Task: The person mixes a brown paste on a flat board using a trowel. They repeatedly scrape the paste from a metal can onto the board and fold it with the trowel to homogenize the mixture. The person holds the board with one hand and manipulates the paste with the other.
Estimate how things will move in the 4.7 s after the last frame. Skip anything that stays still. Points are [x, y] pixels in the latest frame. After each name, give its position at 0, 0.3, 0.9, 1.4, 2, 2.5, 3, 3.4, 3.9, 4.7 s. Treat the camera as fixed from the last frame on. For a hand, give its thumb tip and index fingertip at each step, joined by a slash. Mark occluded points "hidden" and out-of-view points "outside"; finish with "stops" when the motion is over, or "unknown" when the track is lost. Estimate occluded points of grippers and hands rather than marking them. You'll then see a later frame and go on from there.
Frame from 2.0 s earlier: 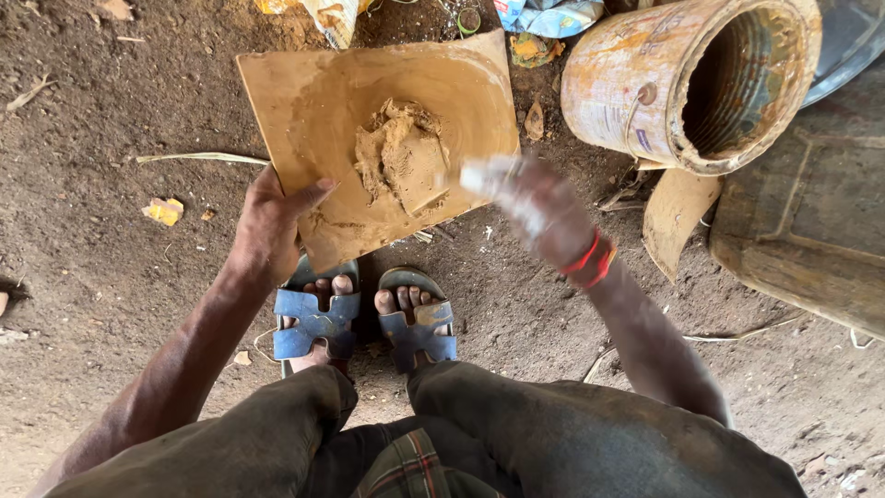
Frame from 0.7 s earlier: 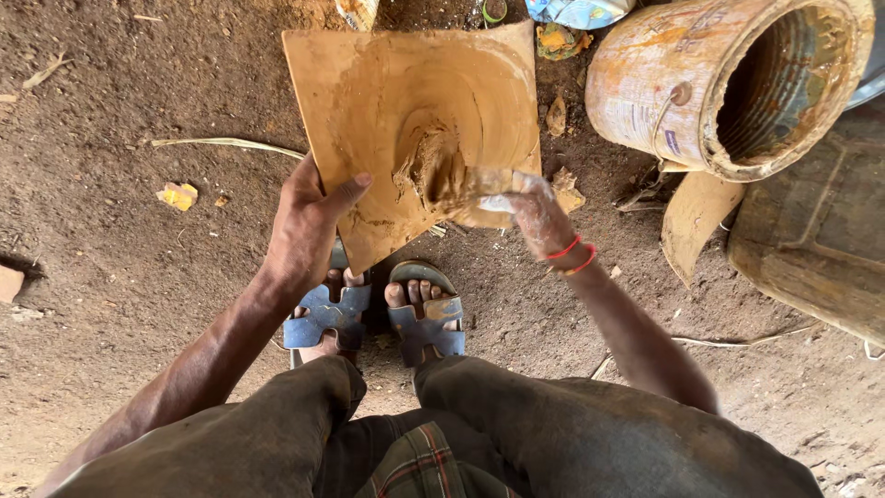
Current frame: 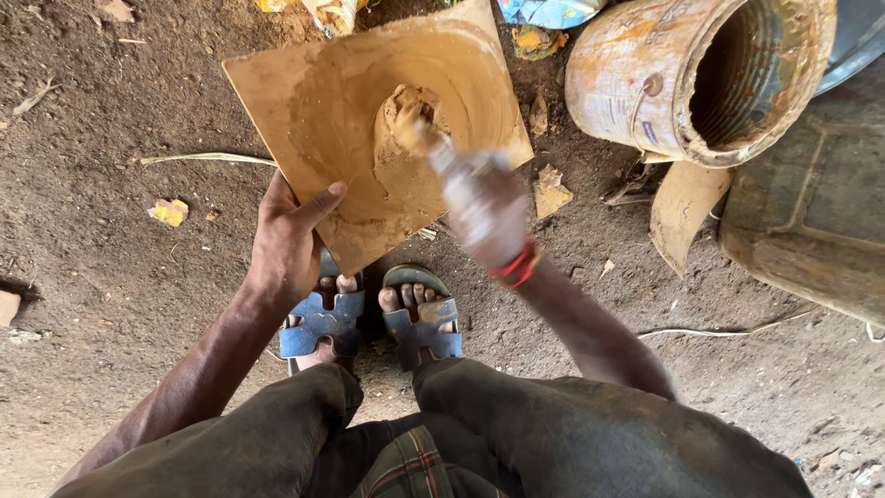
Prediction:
flat brown mixing board: [380, 131] [376, 130] [400, 124] [349, 102] [373, 125] [361, 116] [346, 123] [340, 125] [343, 125] [352, 129]
flat metal scraper trowel: [422, 138] [433, 225] [438, 225] [529, 158] [442, 233] [485, 138] [529, 179] [481, 161] [444, 192] [389, 243]
lump of thick brown paste: [407, 125] [406, 144] [418, 124] [381, 96] [390, 132] [384, 114] [386, 122] [381, 125] [380, 125] [383, 138]
left hand: [339, 191]/[327, 153] [326, 176]/[322, 146] [340, 161]/[349, 156] [306, 154]/[317, 141] [313, 180]/[324, 174] [308, 170]/[318, 159] [319, 179]/[326, 162] [318, 183]/[326, 164] [321, 180]/[328, 164] [321, 179]/[342, 175]
right hand: [463, 176]/[452, 159] [474, 239]/[457, 229] [453, 262]/[439, 258] [559, 216]/[558, 186] [459, 254]/[448, 246] [503, 174]/[489, 167] [565, 189]/[549, 172] [506, 147]/[504, 122] [479, 189]/[472, 162] [438, 266]/[419, 255]

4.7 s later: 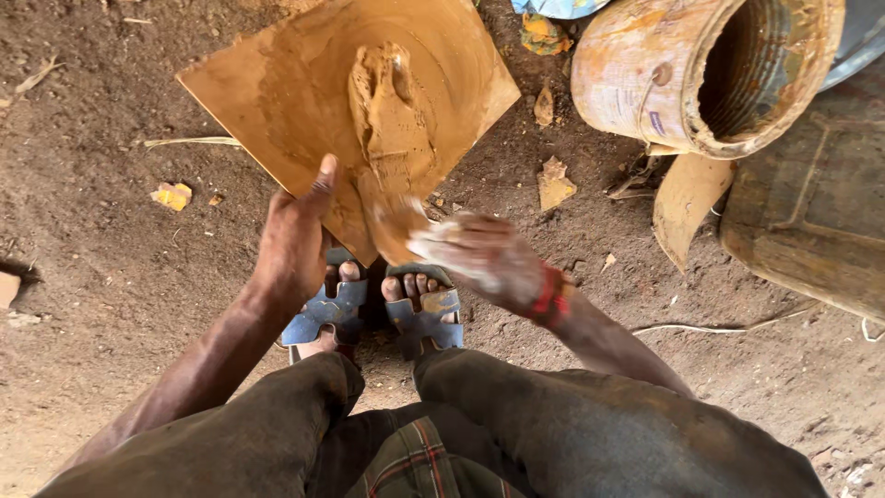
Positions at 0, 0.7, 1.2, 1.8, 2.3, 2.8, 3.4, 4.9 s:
flat brown mixing board: [357, 111] [354, 123] [355, 124] [361, 125] stops
flat metal scraper trowel: [394, 224] [402, 41] [403, 5] [456, 172] [432, 98] [419, 106] [395, 103] [397, 97]
lump of thick brown paste: [390, 118] [388, 129] [393, 123] [389, 141] [390, 113] [394, 124] [395, 131] [401, 150]
left hand: [326, 160]/[346, 158] [328, 215]/[332, 218] [344, 211]/[341, 206] [351, 205]/[352, 193] [359, 210]/[359, 211] [355, 211]/[355, 209] [354, 210]/[354, 205] [346, 206]/[345, 188]
right hand: [443, 248]/[424, 237] [429, 27]/[416, 21] [425, 11]/[426, 11] [473, 170]/[455, 159] [460, 110]/[448, 97] [444, 128]/[424, 114] [425, 106]/[407, 94] [431, 91]/[409, 91]

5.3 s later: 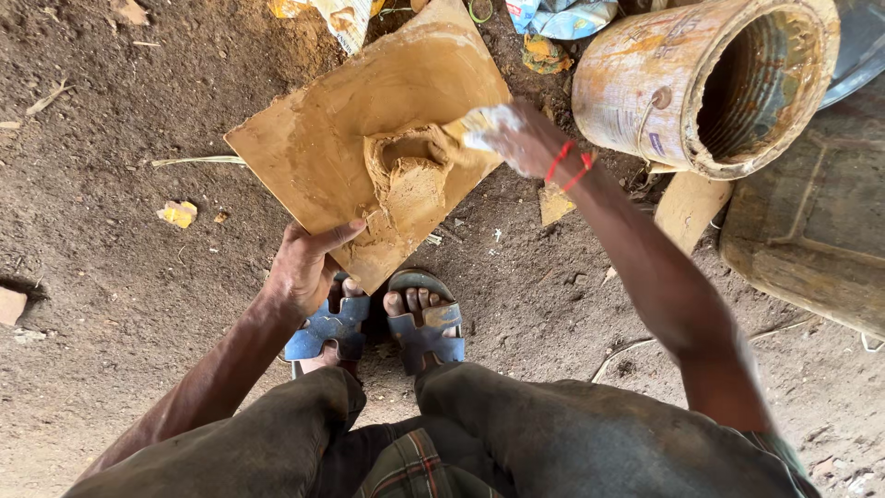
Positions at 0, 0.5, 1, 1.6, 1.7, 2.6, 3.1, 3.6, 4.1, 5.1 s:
flat brown mixing board: [373, 141] [371, 137] [379, 132] [383, 113] [387, 114] [421, 111] stops
flat metal scraper trowel: [463, 131] [441, 118] [461, 182] [439, 135] [424, 127] [543, 159] [539, 175] [534, 193] [523, 185] [283, 320]
stained metal paint can: [705, 86] [705, 86] [705, 86] [705, 86] [705, 86] [705, 86] [705, 86] [700, 91] [402, 88] [292, 217]
lump of thick brown paste: [408, 169] [390, 143] [399, 156] [398, 126] [392, 128] hidden hidden [398, 132] stops
left hand: [357, 228]/[355, 208] [352, 225]/[350, 221] [347, 209]/[349, 212] [338, 180]/[344, 179] [340, 181]/[342, 181] unknown
right hand: [498, 137]/[468, 137] [459, 134]/[445, 121] [480, 198]/[457, 190] [466, 130]/[446, 131] [458, 122]/[435, 121] [508, 135]/[508, 127] [543, 130]/[540, 121] [525, 193]/[523, 180] [531, 209]/[539, 196] [316, 261]/[311, 222]

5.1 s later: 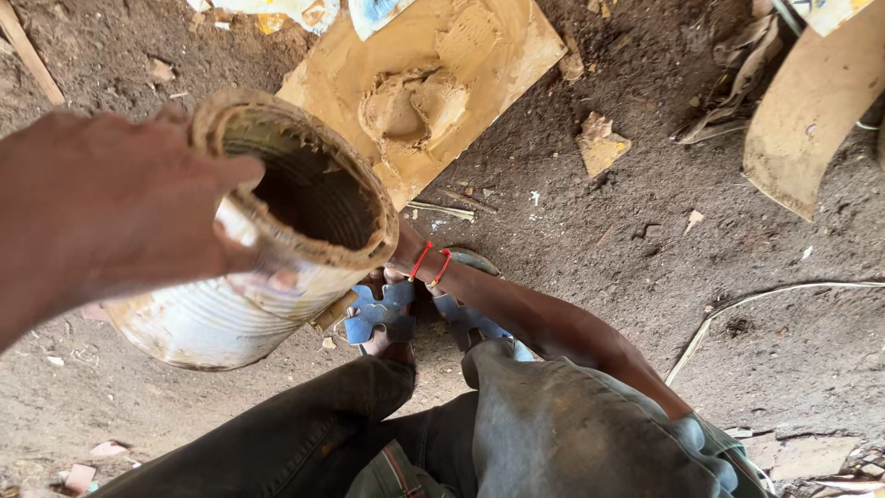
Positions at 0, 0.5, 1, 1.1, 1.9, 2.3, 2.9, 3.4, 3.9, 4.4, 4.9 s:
flat metal scraper trowel: [336, 310] [341, 288] [340, 280] [341, 278] [337, 269] [347, 264] [332, 267] [328, 268] [319, 267] [328, 223] [346, 226]
stained metal paint can: [256, 235] [289, 209] [296, 190] [295, 191] [305, 181] [294, 182] [302, 178] [302, 176] [306, 157] outside [826, 49]
left hand: [275, 271]/[229, 201] [328, 223]/[281, 145] [349, 191]/[310, 106] [353, 188]/[314, 98] [380, 182]/[350, 82] [303, 159]/[340, 137] [293, 152]/[345, 150] [286, 158]/[338, 128] [285, 160]/[322, 96] [509, 120]/outside [690, 160]/[743, 55]
right hand: [357, 252]/[346, 217] [354, 242]/[345, 226] [362, 240]/[353, 230] [357, 243]/[346, 232] [345, 255]/[331, 228] [341, 240]/[321, 213] [346, 223]/[341, 219] [350, 225]/[345, 223] [366, 202]/[357, 192] [364, 262]/[340, 236] [438, 260]/[426, 230]

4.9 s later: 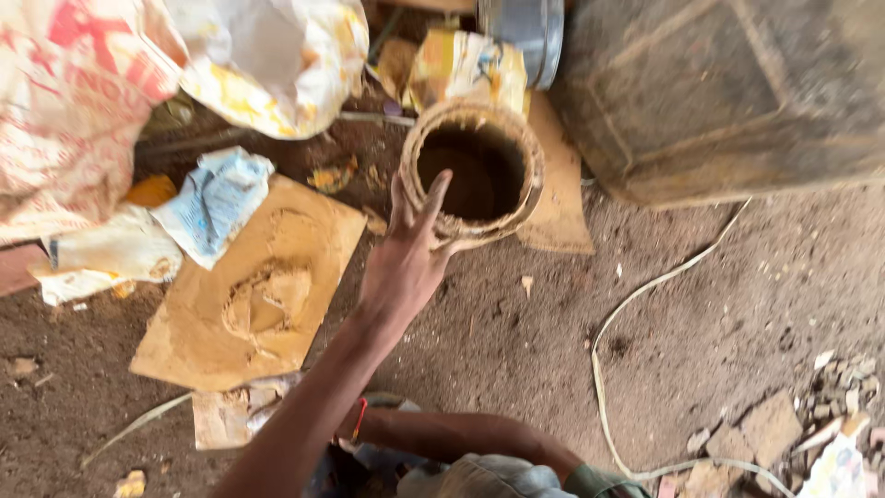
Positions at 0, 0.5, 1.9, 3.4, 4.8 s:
flat brown mixing board: [256, 288] [256, 288] [256, 288] [279, 305] [270, 302]
flat metal scraper trowel: [232, 415] outside [302, 301] [323, 245] [365, 222]
stained metal paint can: [470, 173] [449, 172] stops
lump of thick brown paste: [267, 302] [267, 302] [260, 299] [294, 303] [290, 314]
left hand: [449, 254]/[434, 189] [109, 492]/[104, 483] [172, 398]/[163, 381] [182, 381]/[201, 393] [214, 442]/[229, 433]
right hand: [335, 405]/[311, 383] [363, 380]/[346, 369] [310, 295]/[312, 286] [333, 237]/[332, 223] [400, 209]/[361, 219]

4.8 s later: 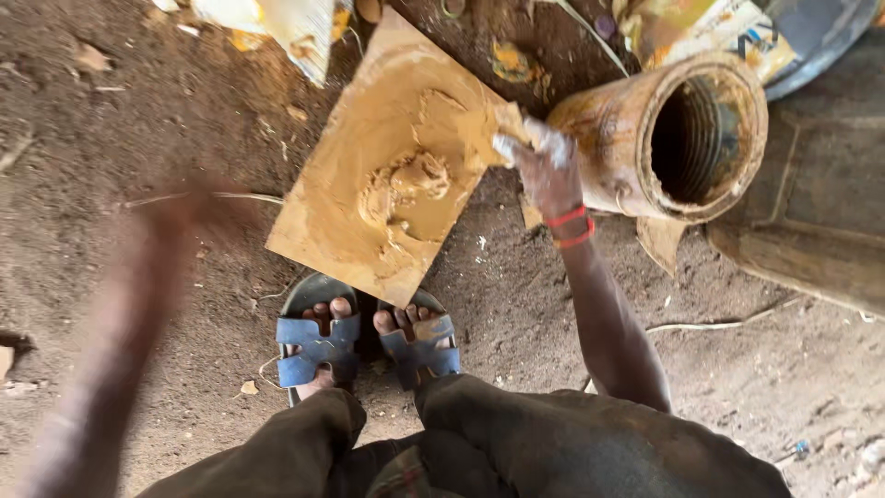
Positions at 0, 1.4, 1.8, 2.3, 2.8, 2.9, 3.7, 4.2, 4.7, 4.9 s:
flat brown mixing board: [391, 163] [387, 181] [388, 180] [384, 176] [386, 173] [387, 173] [380, 171] [384, 175] [385, 181] [386, 183]
flat metal scraper trowel: [495, 136] [461, 179] [418, 145] [405, 137] [416, 133] [428, 144] [414, 95] [454, 153] [437, 196] [429, 162]
lump of thick brown paste: [404, 187] [403, 186] [390, 180] [390, 176] [391, 169] stops
left hand: [283, 271]/[288, 269] [315, 265]/[324, 270] stops
right hand: [533, 143]/[498, 131] [459, 181]/[459, 187] [435, 163]/[415, 151] [427, 142]/[406, 146] [448, 153]/[444, 146] [453, 167]/[436, 157] [428, 88]/[413, 104] [470, 158]/[468, 137] [450, 206]/[438, 202] [428, 184]/[423, 170]

